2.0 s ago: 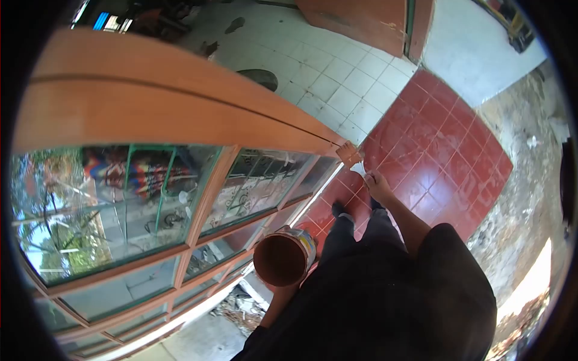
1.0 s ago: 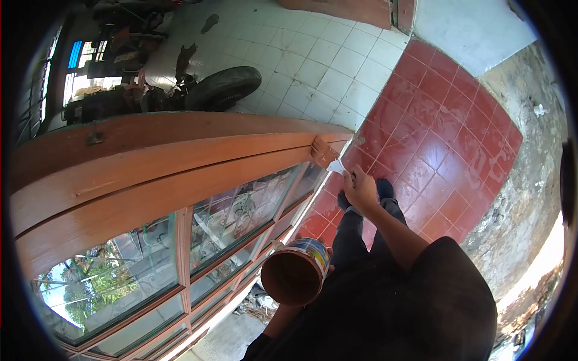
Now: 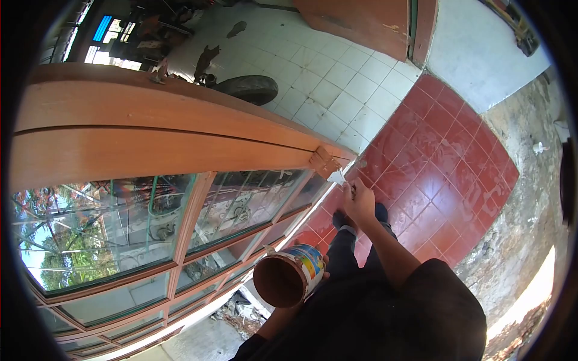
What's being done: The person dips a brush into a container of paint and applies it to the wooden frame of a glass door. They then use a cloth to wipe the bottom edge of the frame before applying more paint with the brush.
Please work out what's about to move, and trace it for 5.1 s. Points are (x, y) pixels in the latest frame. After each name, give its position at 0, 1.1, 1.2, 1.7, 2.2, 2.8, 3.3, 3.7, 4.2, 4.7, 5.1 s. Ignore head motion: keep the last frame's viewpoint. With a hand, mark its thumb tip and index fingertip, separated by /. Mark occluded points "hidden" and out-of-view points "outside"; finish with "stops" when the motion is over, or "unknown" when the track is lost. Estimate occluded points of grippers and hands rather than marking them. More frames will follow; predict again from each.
paint can with colorful label: hidden (294, 277) (294, 278) (294, 272) (290, 272) (292, 271) (290, 274) (289, 276) (283, 266) (291, 262) (290, 262)
paintbrush with white handle: (334, 175) (350, 167) (350, 168) (329, 173) (351, 173) (331, 179) (327, 177) (366, 181) (407, 168) (455, 175) (453, 180)
right hand: (346, 183)/(350, 186) (355, 171)/(358, 175) (354, 169)/(357, 174) (341, 185)/(345, 187) (357, 177)/(359, 178) (340, 187)/(343, 191) (338, 185)/(343, 187) (365, 197)/(373, 199) (397, 187)/(387, 190) (447, 191)/(419, 176) (438, 184)/(415, 178)

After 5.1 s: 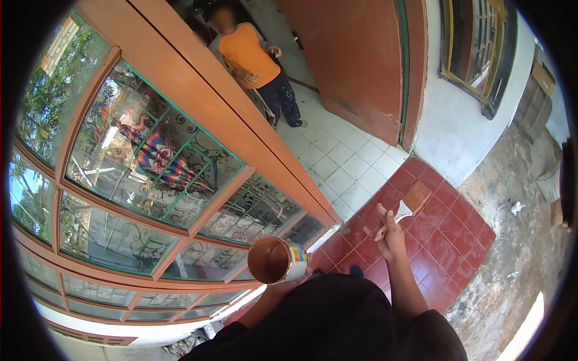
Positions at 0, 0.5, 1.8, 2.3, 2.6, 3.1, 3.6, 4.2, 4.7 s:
paint can with colorful label: (277, 260) (268, 268) (263, 277) (258, 278) (258, 277) (250, 276) (244, 276) (253, 302) (255, 304)
paintbrush with white handle: (405, 209) (361, 221) (322, 209) (294, 189) (304, 197) (302, 193) (308, 186) (293, 166) (319, 202)
left hand: (273, 250)/(290, 244) (266, 259)/(280, 250) (257, 268)/(270, 257) (250, 274)/(266, 263) (248, 273)/(263, 262) (256, 277)/(271, 266) (250, 279)/(262, 268) (244, 299)/(260, 285) (246, 301)/(263, 287)
right hand: (392, 211)/(377, 210) (363, 228)/(363, 231) (325, 216)/(327, 217) (301, 198)/(302, 201) (309, 205)/(310, 207) (308, 200)/(314, 202) (314, 198)/(320, 197) (308, 184)/(307, 175) (328, 208)/(326, 204)

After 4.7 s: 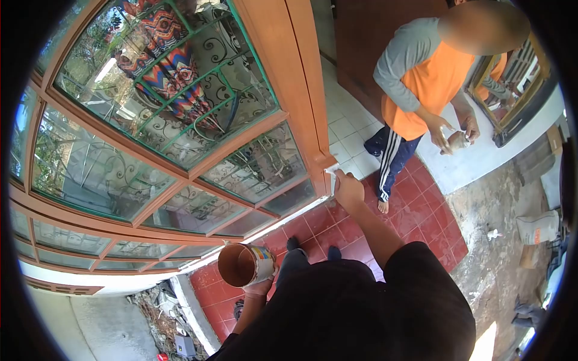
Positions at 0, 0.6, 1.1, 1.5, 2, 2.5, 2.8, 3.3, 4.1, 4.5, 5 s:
paint can with colorful label: (246, 265) (245, 268) (244, 263) (256, 238) (267, 216) (271, 215) (268, 228) (249, 255) (271, 266) (277, 254) (269, 247)
paintbrush with white handle: (331, 169) (326, 159) (326, 190) (327, 200) (321, 202) (322, 195) (335, 218) (385, 234) (332, 206) (339, 186) (334, 195)
left hand: (236, 261)/(256, 247) (238, 260)/(252, 248) (244, 252)/(254, 239) (263, 228)/(275, 219) (273, 207)/(289, 207) (275, 210)/(291, 206) (273, 219)/(284, 210) (249, 245)/(260, 236) (263, 264)/(266, 254) (271, 250)/(273, 239) (267, 242)/(266, 231)
right hand: (339, 177)/(337, 172) (334, 168)/(334, 162) (330, 196)/(331, 198) (328, 203)/(329, 203) (324, 205)/(324, 206) (324, 202)/(325, 200) (338, 224)/(339, 224) (384, 242)/(385, 241) (335, 212)/(335, 207) (340, 196)/(340, 188) (338, 201)/(337, 196)

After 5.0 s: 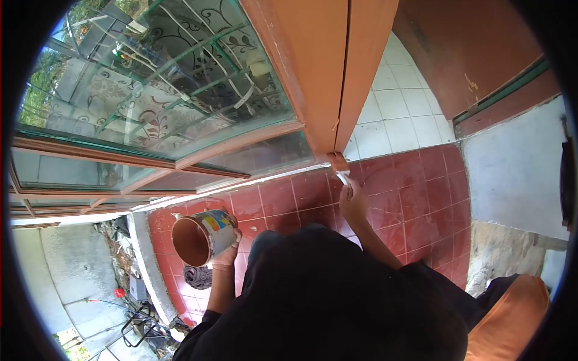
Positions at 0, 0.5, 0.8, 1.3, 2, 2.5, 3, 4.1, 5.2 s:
paint can with colorful label: (203, 237) (219, 225) (216, 226) (207, 221) (195, 217) (205, 218) (198, 215) (201, 218) (209, 220)
paintbrush with white handle: (342, 174) (348, 177) (352, 167) (339, 173) (336, 167) (336, 177) (328, 173) (322, 176) (331, 192)
left hand: (201, 228)/(206, 209) (213, 219)/(224, 201) (211, 216)/(221, 199) (200, 212)/(214, 198) (187, 209)/(202, 197) (197, 212)/(212, 197) (191, 209)/(207, 195) (193, 212)/(209, 199) (203, 213)/(219, 201)
right hand: (347, 187)/(347, 176) (350, 183)/(349, 177) (351, 186)/(353, 175) (341, 188)/(341, 181) (337, 185)/(341, 176) (340, 187)/(341, 180) (332, 184)/(330, 179) (321, 193)/(320, 185) (333, 206)/(338, 200)

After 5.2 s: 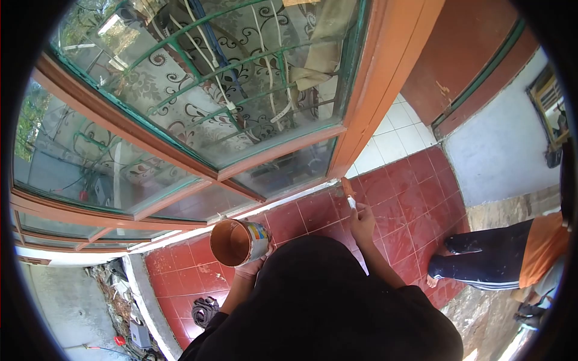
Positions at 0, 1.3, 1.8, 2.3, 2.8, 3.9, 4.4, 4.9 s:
paint can with colorful label: (238, 242) (262, 263) (231, 246) (238, 238) (273, 217) (279, 202) (282, 204) (270, 212)
paintbrush with white handle: (350, 199) (350, 178) (357, 179) (351, 180) (358, 187) (271, 210) (277, 212) (279, 214)
left hand: (231, 235)/(247, 221) (256, 253)/(271, 246) (226, 237)/(241, 224) (235, 229)/(253, 214) (260, 208)/(278, 203) (252, 203)/(274, 187) (254, 203)/(276, 189) (269, 215)/(272, 192)
right hand: (355, 210)/(358, 205) (356, 194)/(358, 182) (363, 200)/(364, 186) (354, 191)/(355, 185) (365, 197)/(363, 192) (295, 223)/(286, 215) (303, 222)/(291, 217) (307, 224)/(304, 222)

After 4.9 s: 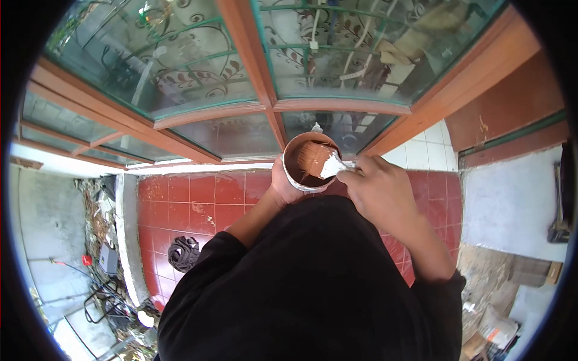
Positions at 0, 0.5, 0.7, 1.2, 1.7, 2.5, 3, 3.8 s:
paint can with colorful label: (312, 162) (310, 159) (315, 161) (282, 162) (288, 168) (296, 164) (290, 168) hidden
paintbrush with white handle: (331, 164) (334, 162) (325, 166) (382, 183) (365, 176) (377, 171) (374, 169) (364, 183)
left hand: (311, 165)/(320, 144) (297, 152)/(321, 143) (311, 161)/(326, 150) (277, 153)/(303, 156) (295, 157)/(312, 156) (303, 155)/(322, 156) (296, 158)/(314, 157) unknown
right hand: (356, 184)/(354, 180) (356, 181)/(355, 175) (352, 182)/(349, 176) (385, 196)/(383, 195) (367, 182)/(364, 184) (379, 183)/(375, 184) (375, 180)/(372, 182) (367, 188)/(365, 190)

